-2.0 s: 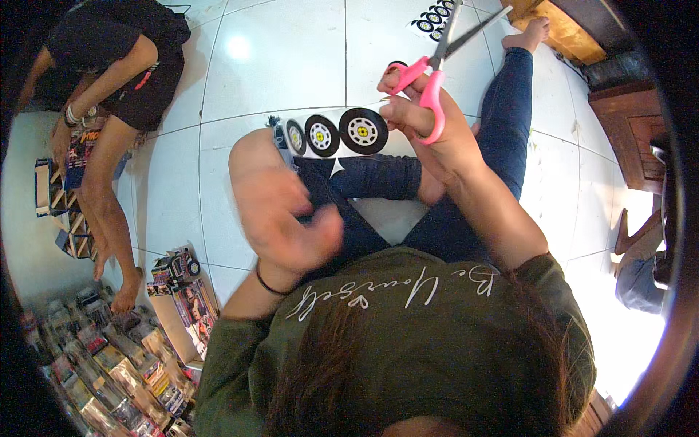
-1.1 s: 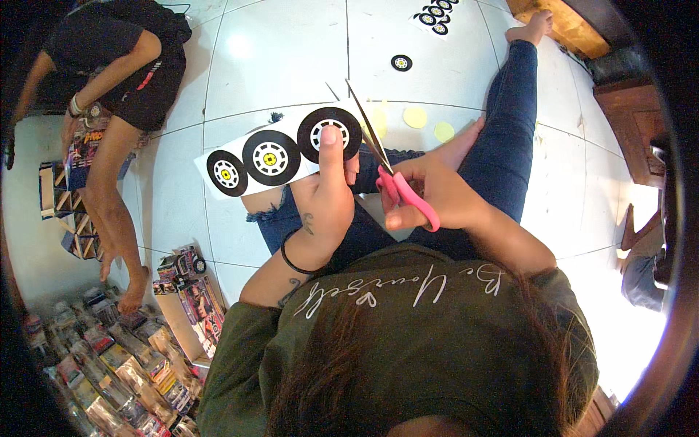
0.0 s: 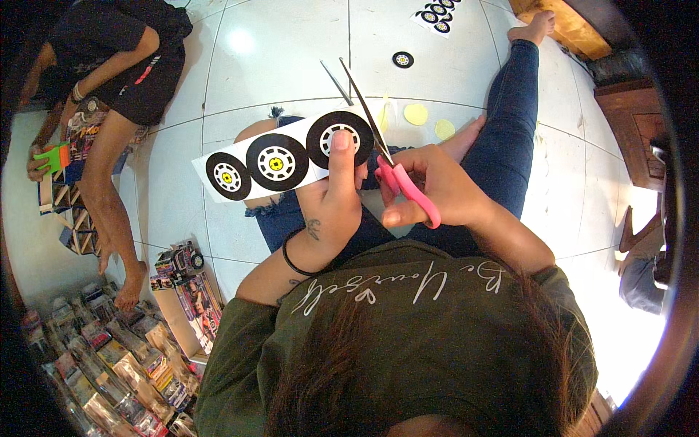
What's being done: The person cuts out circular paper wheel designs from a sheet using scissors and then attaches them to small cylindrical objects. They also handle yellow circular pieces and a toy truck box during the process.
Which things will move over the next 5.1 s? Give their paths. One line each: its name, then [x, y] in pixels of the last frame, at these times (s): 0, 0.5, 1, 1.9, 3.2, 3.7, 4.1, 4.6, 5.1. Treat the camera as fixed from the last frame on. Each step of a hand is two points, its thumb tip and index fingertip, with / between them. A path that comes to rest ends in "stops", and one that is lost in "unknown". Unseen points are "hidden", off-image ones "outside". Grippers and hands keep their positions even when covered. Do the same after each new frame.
pink-handled scissors: [392, 167] [395, 165] [398, 162] [409, 155] [421, 153] [420, 150] [394, 161] [397, 162] [401, 160]
paper sheet with printed wheels: [277, 161] [278, 162] [275, 160] [282, 146] [308, 127] [321, 102] [335, 78] [348, 80] [368, 84]
left hand: [346, 151]/[341, 117] [334, 131]/[353, 152] [347, 135]/[356, 147] [365, 148]/[356, 145] [381, 165]/[378, 150] [375, 156]/[369, 146] [342, 131]/[362, 146] [352, 137]/[357, 160] [368, 140]/[363, 158]
right hand: [378, 225]/[395, 203] [380, 222]/[400, 203] [389, 226]/[409, 198] [406, 212]/[439, 190] [427, 211]/[467, 177] [423, 203]/[458, 182] [376, 212]/[405, 194] [385, 227]/[399, 190] [390, 219]/[415, 197]

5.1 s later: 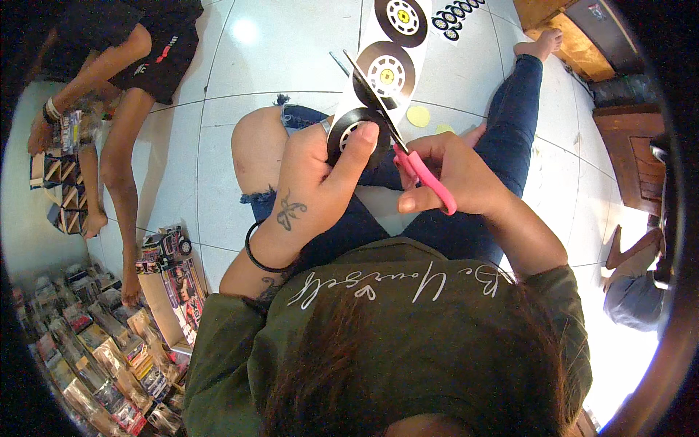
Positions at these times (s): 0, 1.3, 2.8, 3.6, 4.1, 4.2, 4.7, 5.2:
pink-handled scissors: [405, 154] [416, 145] [409, 149] [415, 148] [414, 148] [420, 118] [430, 70] [448, 69]
paper sheet with printed wheels: [384, 75] [428, 83] [422, 122] [411, 132] [387, 138] [384, 139] [372, 143] [371, 128]
paper wheel cutout: hidden [364, 148] [359, 139] [361, 150] [360, 154] [358, 142] [395, 91] [413, 60]
left hand: [380, 126]/[371, 147] [387, 143]/[365, 154] [378, 126]/[374, 130] [385, 144]/[378, 154] [373, 149]/[367, 164] [374, 140]/[370, 155] [390, 111]/[376, 116] [367, 140]/[356, 124]
right hand: [392, 209]/[414, 191] [420, 200]/[455, 182] [403, 205]/[429, 180] [417, 204]/[443, 178] [417, 199]/[453, 181] [404, 168]/[429, 157] [410, 92]/[411, 86] [427, 76]/[434, 81]

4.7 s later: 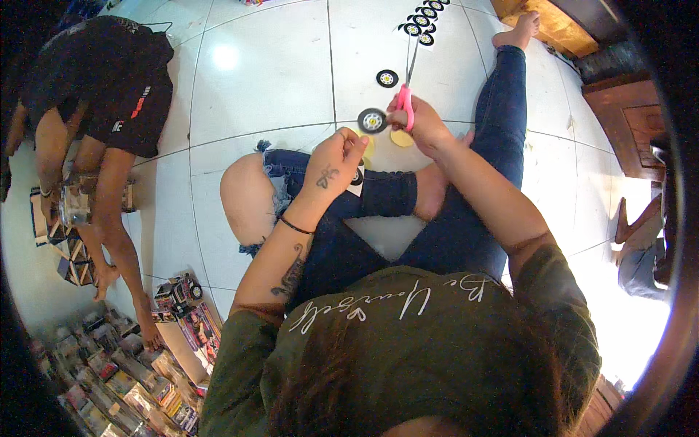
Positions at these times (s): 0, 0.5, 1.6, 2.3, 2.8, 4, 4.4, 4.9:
pink-handled scissors: [406, 88] [426, 81] [393, 207] [387, 209] [389, 207] [399, 204] [406, 199] [423, 120]
paper sheet with printed wheels: [356, 178] [353, 162] [351, 219] [348, 227] [345, 234] [335, 250] [332, 254] [334, 244]
paper wheel cutout: [372, 120] [387, 81] stops
left hand: [369, 143]/[357, 148] [352, 174]/[338, 159] [342, 190]/[343, 175] [348, 192]/[344, 179] [351, 198]/[343, 182] [352, 217]/[348, 203] [353, 219]/[351, 202] [367, 220]/[348, 216]
right hand: [388, 117]/[389, 109] [405, 92]/[413, 95] [387, 261]/[393, 236] [371, 263]/[383, 240] [376, 264]/[393, 237] [400, 263]/[438, 232] [414, 256]/[436, 226] [390, 190]/[389, 164]

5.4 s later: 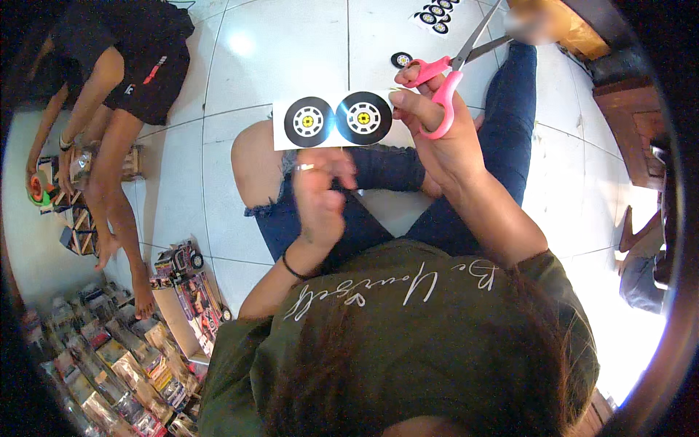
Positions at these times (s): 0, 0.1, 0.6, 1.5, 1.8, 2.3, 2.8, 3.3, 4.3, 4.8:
pink-handled scissors: [453, 69] [448, 72] [397, 182] [386, 158] [389, 156] [397, 154] [406, 154] [415, 150] [422, 152] [413, 137]
paper sheet with printed wheels: [333, 120] [328, 127] [291, 128] [300, 145] [302, 146] [305, 146] [310, 145] [315, 142] [335, 138] [360, 87]
left hand: [321, 155]/[331, 153] [350, 139]/[357, 143] [315, 110]/[337, 128] [330, 122]/[348, 143] [334, 126]/[345, 140] [342, 137]/[344, 135] [350, 139]/[353, 155] [357, 145]/[356, 157] [377, 164]/[375, 150] [323, 108]/[348, 116]
right hand: [397, 97]/[403, 73] [393, 102]/[398, 77] [388, 230]/[400, 216] [366, 210]/[388, 197] [376, 214]/[395, 191] [389, 210]/[417, 194] [403, 209]/[430, 187] [415, 207]/[446, 180] [429, 210]/[462, 179] [402, 189]/[426, 181]

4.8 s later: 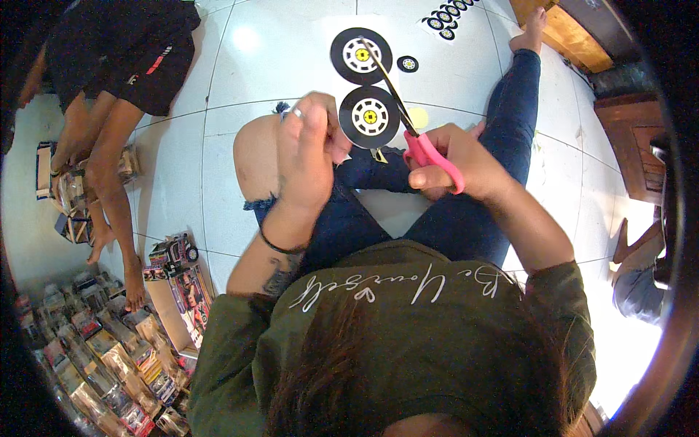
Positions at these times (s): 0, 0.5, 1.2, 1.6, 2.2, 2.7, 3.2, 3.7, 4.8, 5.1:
pink-handled scissors: [415, 137] [400, 153] [407, 150] [411, 149] [414, 148] [418, 150] [383, 153] [384, 153] [391, 152] [397, 152]
paper sheet with printed wheels: [366, 85] [364, 101] [378, 106] [381, 111] [403, 100] [412, 120] [387, 122] [390, 136] [392, 137] [395, 141]
paper wheel cutout: hidden hidden hidden hidden [359, 152] [359, 152] [337, 113] [350, 124] [354, 129] [357, 131]
left hand: [331, 102]/[354, 112] [367, 128]/[369, 153] [381, 136]/[367, 157] [380, 141]/[362, 163] [382, 147]/[365, 165] [376, 155]/[352, 168] [349, 117]/[351, 136] [356, 127]/[356, 147] [361, 132]/[362, 154] [363, 133]/[360, 160]
right hand: [403, 186]/[426, 181] [383, 205]/[407, 192] [399, 206]/[422, 182] [405, 205]/[436, 186] [417, 204]/[446, 179] [420, 202]/[451, 183] [371, 186]/[383, 200] [368, 187]/[384, 197] [377, 195]/[403, 192] [387, 196]/[414, 189]

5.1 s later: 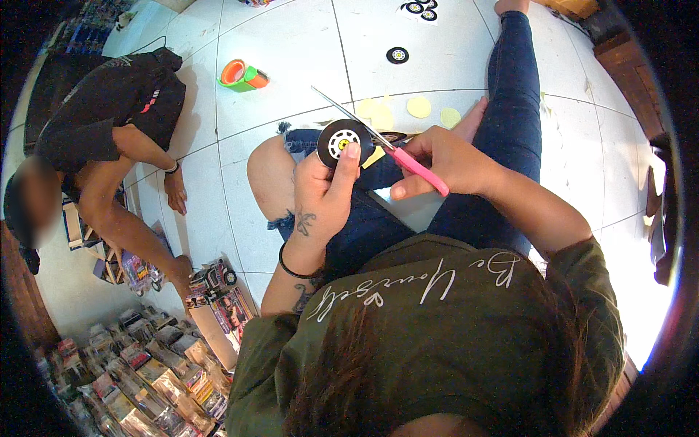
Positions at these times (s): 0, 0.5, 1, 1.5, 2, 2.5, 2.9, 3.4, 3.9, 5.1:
pink-handled scissors: [394, 152] [396, 154] [412, 124] [435, 59] [441, 59] [396, 114] [402, 99] [408, 80] [400, 67] [407, 166]
paper sheet with printed wheels: [393, 140] [386, 145] [390, 179] [390, 179] [390, 183] [379, 126] [369, 116] [384, 119] [373, 123] [350, 142]
paper wheel cutout: [345, 143] [346, 143] [358, 142] [409, 77] [404, 55] stops
left hand: [353, 143]/[358, 168] [353, 143]/[357, 166] [365, 145]/[366, 167] [399, 159]/[378, 144] [387, 159]/[381, 152] [347, 111]/[344, 114] [338, 118]/[335, 122] [350, 129]/[315, 103] [359, 127]/[362, 115] [342, 135]/[349, 135]
right hand: [390, 198]/[421, 185] [393, 196]/[422, 186] [396, 157]/[405, 160] [416, 76]/[420, 75] [418, 72]/[428, 73] [380, 142]/[387, 117] [385, 120]/[384, 114] [391, 118]/[393, 92] [383, 114]/[379, 85] [402, 210]/[403, 197]

